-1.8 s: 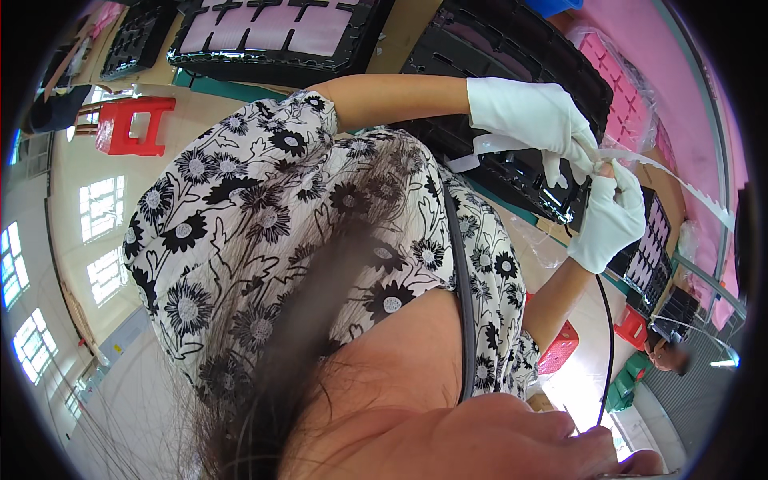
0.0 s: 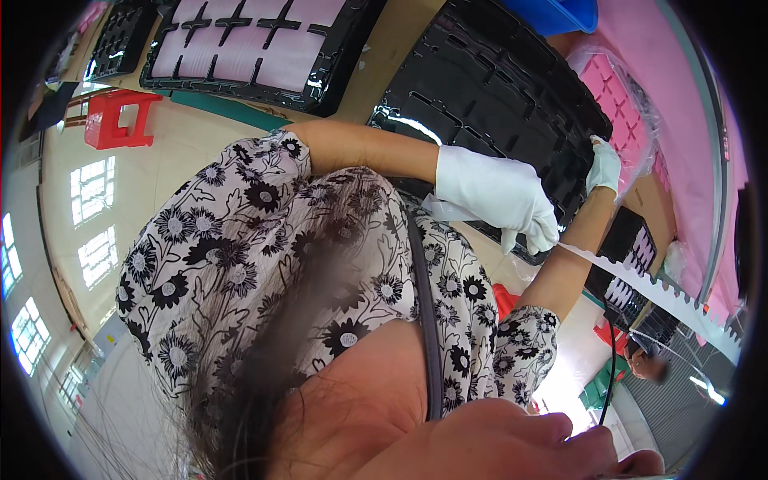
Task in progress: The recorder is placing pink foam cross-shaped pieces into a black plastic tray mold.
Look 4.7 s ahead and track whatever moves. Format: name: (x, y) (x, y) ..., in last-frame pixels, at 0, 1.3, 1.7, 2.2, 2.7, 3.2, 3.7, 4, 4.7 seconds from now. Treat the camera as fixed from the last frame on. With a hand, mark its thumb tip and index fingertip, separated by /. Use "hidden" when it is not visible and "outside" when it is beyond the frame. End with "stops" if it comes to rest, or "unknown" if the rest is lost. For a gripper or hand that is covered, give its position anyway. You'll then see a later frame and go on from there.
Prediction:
long white sticker backing strip: (576, 252) (571, 249) (570, 240) (562, 181) (554, 171) (557, 166) (555, 165) (543, 178) (556, 291)
small translucent sticker: hidden hidden hidden hidden hidden hidden (552, 170) (548, 135) (535, 81)
left hand: (533, 237)/(552, 242) (529, 238)/(546, 239) (539, 236)/(544, 237) (544, 198)/(540, 203) (543, 188)/(542, 190) (548, 181)/(543, 185) (534, 159)/(541, 162) (540, 202)/(534, 208) (537, 290)/(537, 291)
right hand: (596, 141)/(592, 135) (596, 140)/(596, 148) (608, 175)/(607, 170) (577, 198)/(583, 166) (568, 179)/(569, 164) (565, 175)/(566, 162) (557, 180)/(555, 158) (557, 161)/(562, 144) (544, 75)/(549, 70)

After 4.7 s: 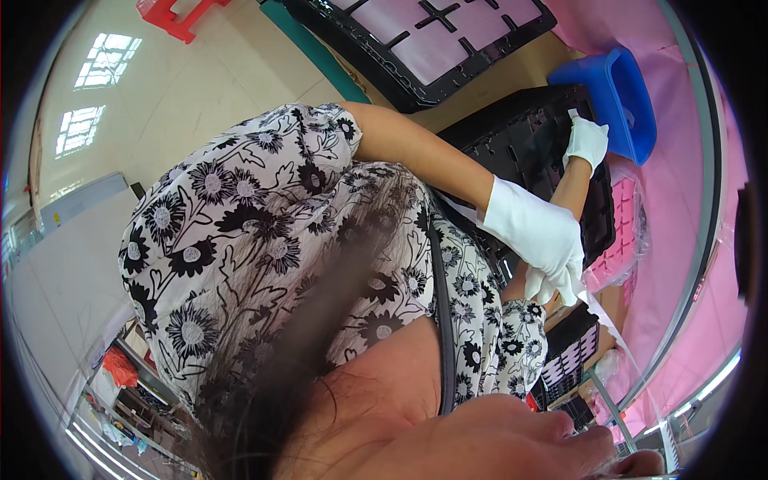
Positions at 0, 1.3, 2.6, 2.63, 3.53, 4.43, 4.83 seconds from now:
long white sticker backing strip: (587, 299) (580, 307) (596, 314) (599, 304) (612, 217) (609, 211) (603, 210)
left hand: (573, 296)/(568, 298) (558, 301)/(562, 304) (577, 306)/(570, 309) (580, 303)/(574, 306) (599, 226)/(593, 227) (565, 211)/(594, 214) (558, 205)/(593, 220)
right hand: (582, 111)/(586, 107) (578, 123)/(583, 118) (663, 182)/(666, 174) (665, 184)/(667, 177) (639, 216)/(632, 194) (594, 217)/(601, 213) (590, 217)/(599, 213)

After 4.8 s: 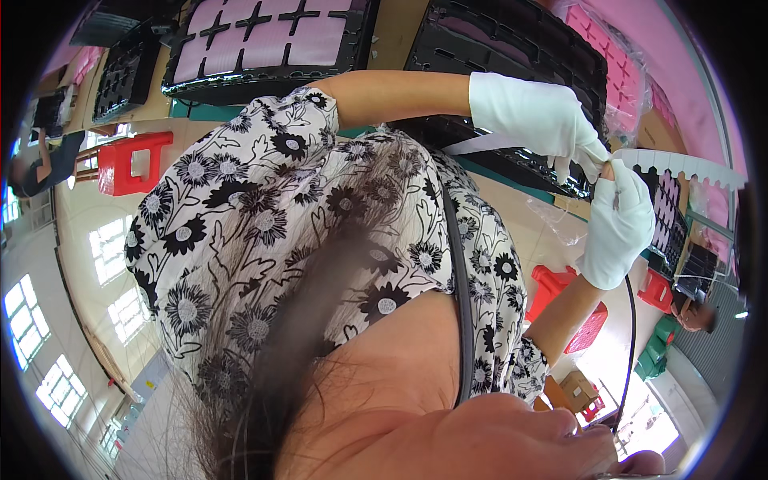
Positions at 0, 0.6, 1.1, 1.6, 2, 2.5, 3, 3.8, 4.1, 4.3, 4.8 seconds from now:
long white sticker backing strip: (619, 157) (618, 159) (616, 160) (608, 159) (611, 159) (611, 164) (613, 148) (616, 211) (596, 243) (588, 244) (556, 263)
small translucent sticker: hidden hidden hidden hidden hidden (613, 182) (616, 190) (590, 97) (591, 93) (603, 96) (607, 97)
left hand: (566, 153)/(609, 169) (572, 159)/(606, 169) (572, 164)/(604, 167) (556, 157)/(600, 177) (558, 162)/(598, 176) (569, 161)/(597, 169) (571, 150)/(600, 159) (588, 218)/(587, 218) (575, 239)/(569, 239) (569, 234)/(563, 234) (558, 182)/(554, 187)
right hand: (606, 167)/(616, 161) (607, 175)/(615, 163) (608, 174)/(615, 167) (601, 173)/(604, 164) (600, 178)/(608, 166) (615, 182)/(612, 174) (623, 204)/(612, 182) (582, 97)/(574, 71) (589, 107)/(584, 91) (610, 109)/(600, 90) (617, 111)/(606, 91)

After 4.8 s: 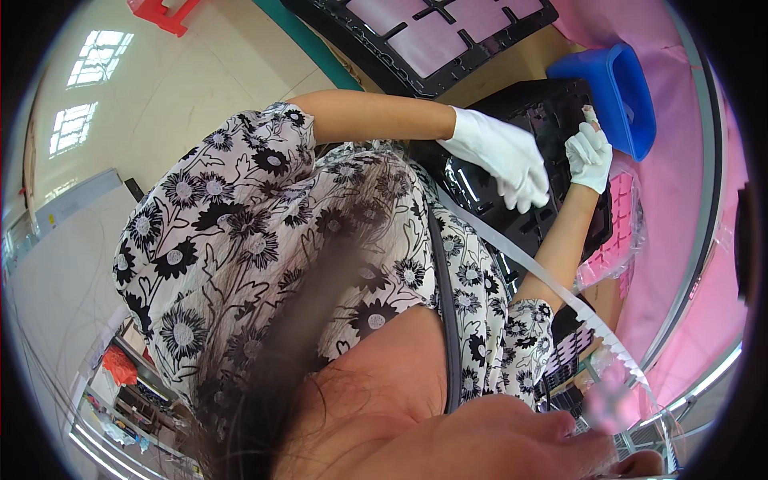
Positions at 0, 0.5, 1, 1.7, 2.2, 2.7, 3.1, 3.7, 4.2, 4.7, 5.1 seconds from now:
small translucent sticker: (589, 113) (588, 113) (578, 104) (571, 97) (562, 91) (559, 98) (559, 100) (559, 97) hidden hidden hidden
left hand: (541, 201)/(537, 204) (580, 67)/(581, 84) (584, 65)/(580, 84) (572, 34)/(574, 54) (557, 26)/(563, 45) (551, 29)/(559, 48) (570, 47)/(568, 57) (576, 93)/(579, 60) (555, 89)/(587, 85) (531, 67)/(589, 83) (568, 50)/(572, 26)
right hand: (599, 126)/(589, 106) (598, 126)/(590, 114) (590, 116)/(579, 104) (582, 107)/(570, 91) (578, 100)/(564, 86) (573, 104)/(558, 92) (572, 106)/(560, 96) (568, 102)/(560, 95) (567, 96)/(555, 90) (575, 105)/(563, 99) (580, 105)/(565, 91)

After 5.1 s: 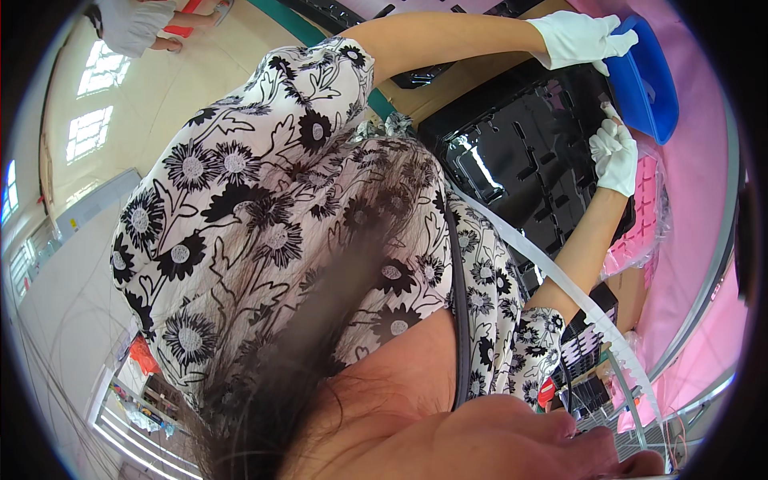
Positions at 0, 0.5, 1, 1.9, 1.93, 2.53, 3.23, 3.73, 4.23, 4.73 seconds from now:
left hand: (617, 69)/(623, 47) (634, 90)/(614, 62) (598, 96)/(633, 119) (625, 111)/(647, 97) (630, 109)/(649, 93) (655, 83)/(647, 62) (635, 129)/(640, 98) (625, 112)/(638, 98) (643, 59)/(638, 60) (645, 120)/(657, 116)
right hand: (616, 122)/(603, 105) (604, 113)/(592, 103) (604, 112)/(595, 106) (621, 143)/(617, 135) (622, 143)/(618, 136) (622, 124)/(611, 108) (612, 124)/(603, 111) (616, 139)/(608, 130) (624, 141)/(622, 134) (604, 161)/(602, 148)

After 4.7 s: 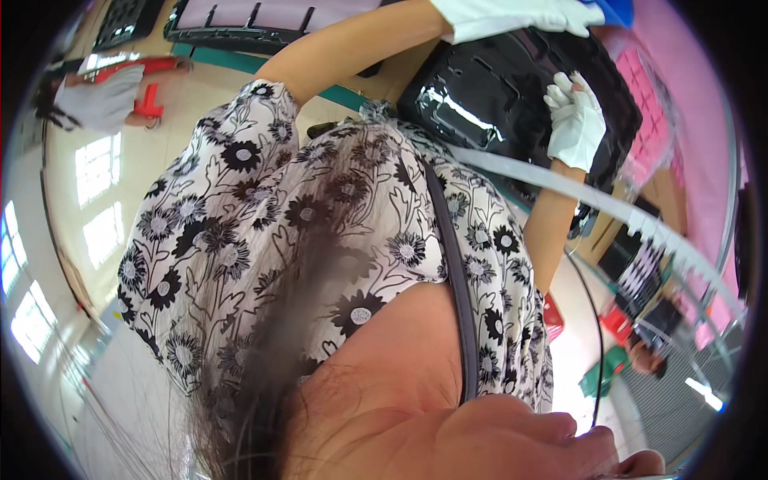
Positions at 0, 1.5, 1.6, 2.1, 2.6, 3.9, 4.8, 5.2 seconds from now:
long white sticker backing strip: (588, 196) (628, 106) (629, 107) (607, 82) (601, 217) (601, 217) hidden hidden
small translucent sticker: hidden hidden (632, 107) (628, 124) (464, 81) (548, 99) (546, 133) (545, 132)
left hand: (577, 10)/outside (628, 126)/(620, 127) (624, 122)/(617, 123) (615, 114)/(607, 94) (449, 22)/outside (527, 65)/(531, 55) (511, 70)/(519, 62) (507, 73)/(514, 63)
right hand: (575, 79)/(569, 67) (640, 112)/(633, 104) (638, 113)/(631, 103) (637, 128)/(630, 110) (473, 83)/(475, 76) (557, 104)/(550, 101) (551, 141)/(556, 141) (553, 137)/(550, 132)

